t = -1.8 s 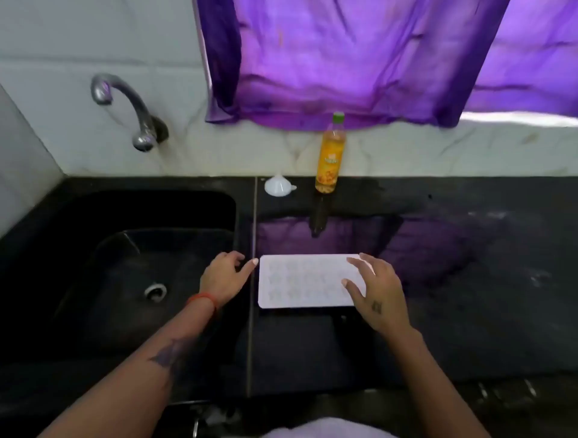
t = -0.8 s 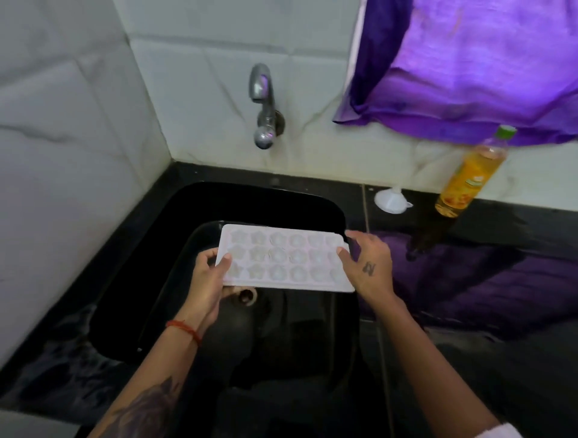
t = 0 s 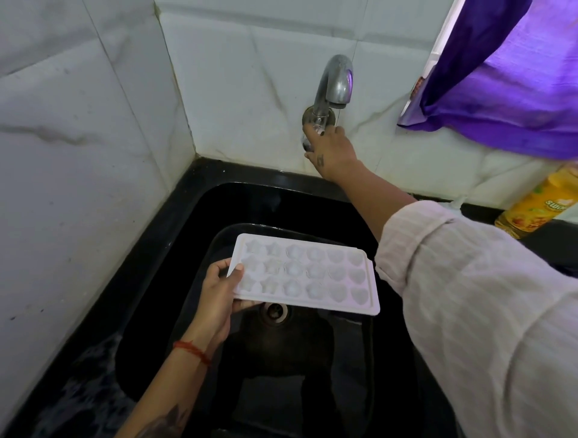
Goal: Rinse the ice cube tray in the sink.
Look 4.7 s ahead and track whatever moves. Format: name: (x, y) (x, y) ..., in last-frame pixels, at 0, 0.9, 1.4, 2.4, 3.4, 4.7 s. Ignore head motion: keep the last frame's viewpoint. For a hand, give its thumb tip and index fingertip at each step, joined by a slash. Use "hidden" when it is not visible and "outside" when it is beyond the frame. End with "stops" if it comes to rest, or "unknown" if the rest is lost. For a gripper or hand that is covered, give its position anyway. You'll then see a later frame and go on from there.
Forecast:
white ice cube tray: (303, 273) (311, 251) (339, 240) (311, 230) (340, 235) (341, 228)
left hand: (241, 263)/(240, 260) (240, 241)/(247, 227) (272, 232)/(278, 217) (260, 217)/(249, 204) (273, 205)/(286, 213) (286, 213)/(291, 199)
right hand: (309, 150)/(309, 127) (377, 248)/(370, 251) (399, 265)/(407, 237) (363, 264)/(358, 240) (437, 229)/(401, 234) (389, 263)/(394, 248)

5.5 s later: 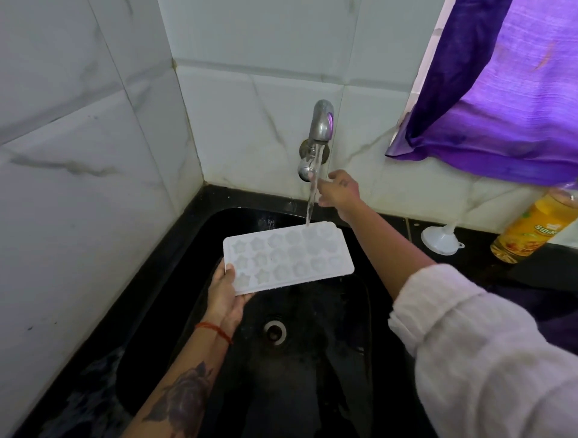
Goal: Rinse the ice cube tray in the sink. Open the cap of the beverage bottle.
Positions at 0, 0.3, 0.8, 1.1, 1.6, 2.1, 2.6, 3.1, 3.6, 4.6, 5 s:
white ice cube tray: (289, 258) (296, 263) (302, 261) (332, 268) (336, 264) (332, 272) (321, 269) (305, 304) (374, 334) (563, 437) (565, 437)
left hand: (232, 265)/(234, 254) (238, 267)/(241, 256) (243, 264)/(248, 254) (267, 276)/(275, 274) (274, 293)/(278, 271) (270, 300)/(263, 267) (259, 283)/(250, 244) (252, 322)/(248, 275) (307, 332)/(292, 307) (498, 362)/(474, 326) (537, 355)/(497, 299)
right hand: (309, 172)/(325, 178) (297, 163)/(315, 169) (341, 257)/(346, 258) (376, 269)/(373, 266) (388, 261)/(387, 251) (392, 282)/(392, 256) (404, 285)/(387, 259) (378, 326)/(363, 301) (435, 358)/(450, 327) outside (549, 273)/(569, 245)

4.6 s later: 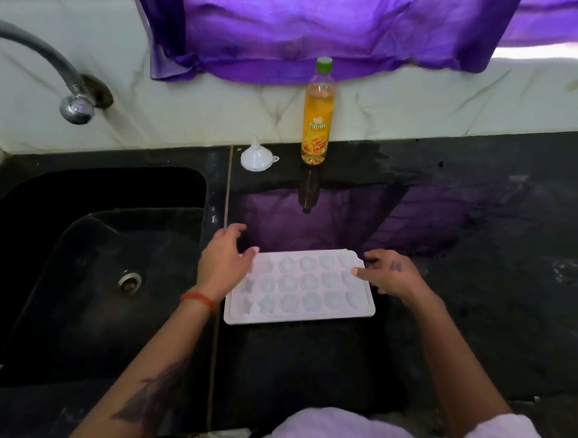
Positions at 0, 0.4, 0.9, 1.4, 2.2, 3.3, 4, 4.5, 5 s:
orange beverage bottle: (317, 119) (317, 119) (321, 127) (361, 195) (358, 198) (350, 199) stops
green bottle cap: (324, 65) (324, 65) (327, 76) (387, 141) (375, 136) (371, 142) (375, 133) (369, 142) (377, 138)
left hand: (256, 246)/(243, 224) (314, 234)/(297, 199) (314, 234)/(296, 198) (354, 188)/(343, 161) (388, 180)/(367, 152) (374, 187)/(347, 152) stops
right hand: (350, 270)/(363, 255) (308, 164)/(330, 136) (306, 128)/(333, 108) (342, 196)/(372, 169) (350, 136)/(366, 135) (356, 148)/(343, 136) (349, 144)/(366, 139) (358, 147)/(352, 144) (362, 154)/(343, 141)

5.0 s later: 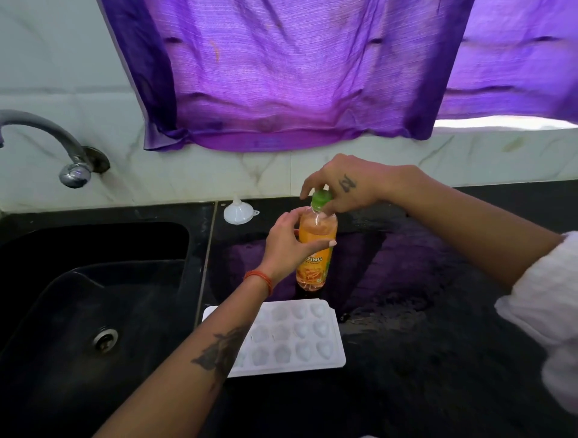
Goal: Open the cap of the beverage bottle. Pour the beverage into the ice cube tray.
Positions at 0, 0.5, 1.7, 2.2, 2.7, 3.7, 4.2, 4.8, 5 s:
orange beverage bottle: (315, 248) (317, 244) (307, 238) (307, 240) (306, 245) (306, 245) (306, 245) (314, 244) (311, 244)
green bottle cap: (321, 199) (362, 209) hidden hidden (335, 300) (335, 300) hidden hidden hidden
small white funnel: (238, 211) (238, 211) (243, 211) (237, 217) (225, 308) (233, 279) (212, 290) (211, 307) (212, 308)
left hand: (333, 241)/(310, 209) (323, 258)/(290, 220) (245, 207)/(242, 184) (227, 209)/(226, 203) (217, 298)/(226, 301) (219, 287)/(216, 287) (192, 293)/(187, 296) (193, 310)/(188, 314) (193, 310)/(189, 313)
right hand: (317, 209)/(302, 199) (352, 225)/(353, 200) (297, 247)/(337, 220) (298, 251)/(335, 220) (241, 294)/(239, 274) (244, 285)/(250, 266) (286, 266)/(290, 259) (291, 250)/(331, 224) (293, 251)/(323, 229)

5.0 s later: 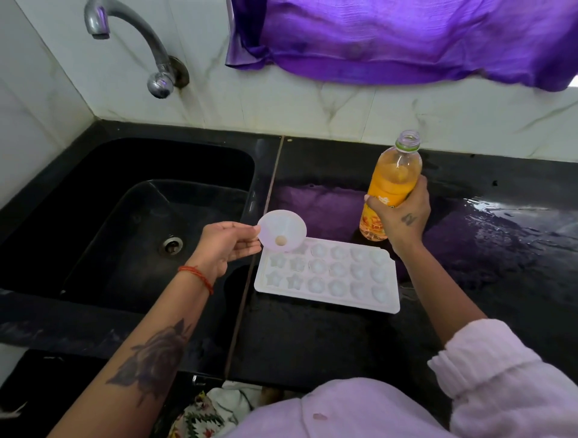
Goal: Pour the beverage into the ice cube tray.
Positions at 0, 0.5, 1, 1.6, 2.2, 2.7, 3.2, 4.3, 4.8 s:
orange beverage bottle: (391, 189) (350, 198) (354, 211) (354, 212) (354, 213) (373, 219) (382, 225) (391, 224) (401, 231)
small white funnel: (282, 231) (278, 226) (278, 225) (278, 225) (278, 223) (299, 224) (300, 226) (312, 221) (320, 227)
left hand: (261, 230)/(257, 232) (253, 226)/(254, 225) (253, 224)/(253, 224) (254, 226)/(253, 224) (253, 223)/(253, 222) (273, 221)/(273, 221) (276, 224)/(274, 224) (286, 218)/(287, 218) (296, 225)/(295, 224)
right hand: (367, 194)/(404, 177) (340, 222)/(353, 177) (344, 225)/(344, 186) (350, 224)/(343, 187) (346, 228)/(344, 188) (362, 233)/(364, 192) (373, 235)/(369, 197) (379, 237)/(380, 196) (391, 243)/(388, 202)

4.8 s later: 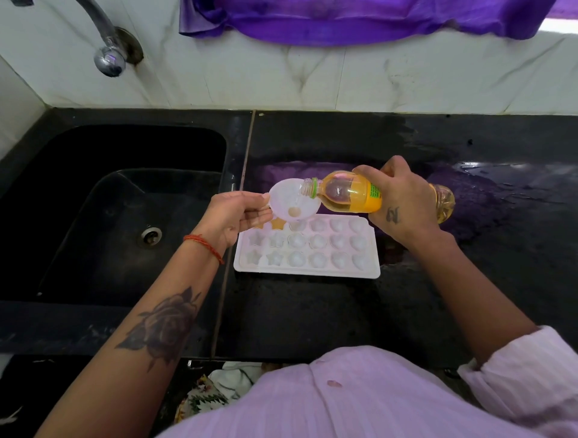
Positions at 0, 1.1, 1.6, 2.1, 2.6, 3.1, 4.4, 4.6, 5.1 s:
orange beverage bottle: (375, 195) (377, 195) (401, 199) (407, 201) (410, 197) (429, 202) (454, 206) (460, 207) (459, 209)
small white funnel: (294, 200) (298, 198) (320, 202) (322, 204) (326, 198) (343, 203) (365, 203) stops
left hand: (270, 200)/(268, 200) (271, 197)/(271, 197) (293, 200)/(294, 199) (296, 202)/(298, 202) (299, 197)/(301, 195) (316, 201)/(318, 200) (339, 201)/(339, 201) stops
right hand: (367, 210)/(362, 168) (367, 210)/(365, 165) (386, 213)/(388, 169) (395, 214)/(392, 170) (394, 215)/(397, 168) (420, 214)/(414, 171) (442, 217)/(436, 175) (447, 219)/(441, 176) (450, 220)/(442, 178)

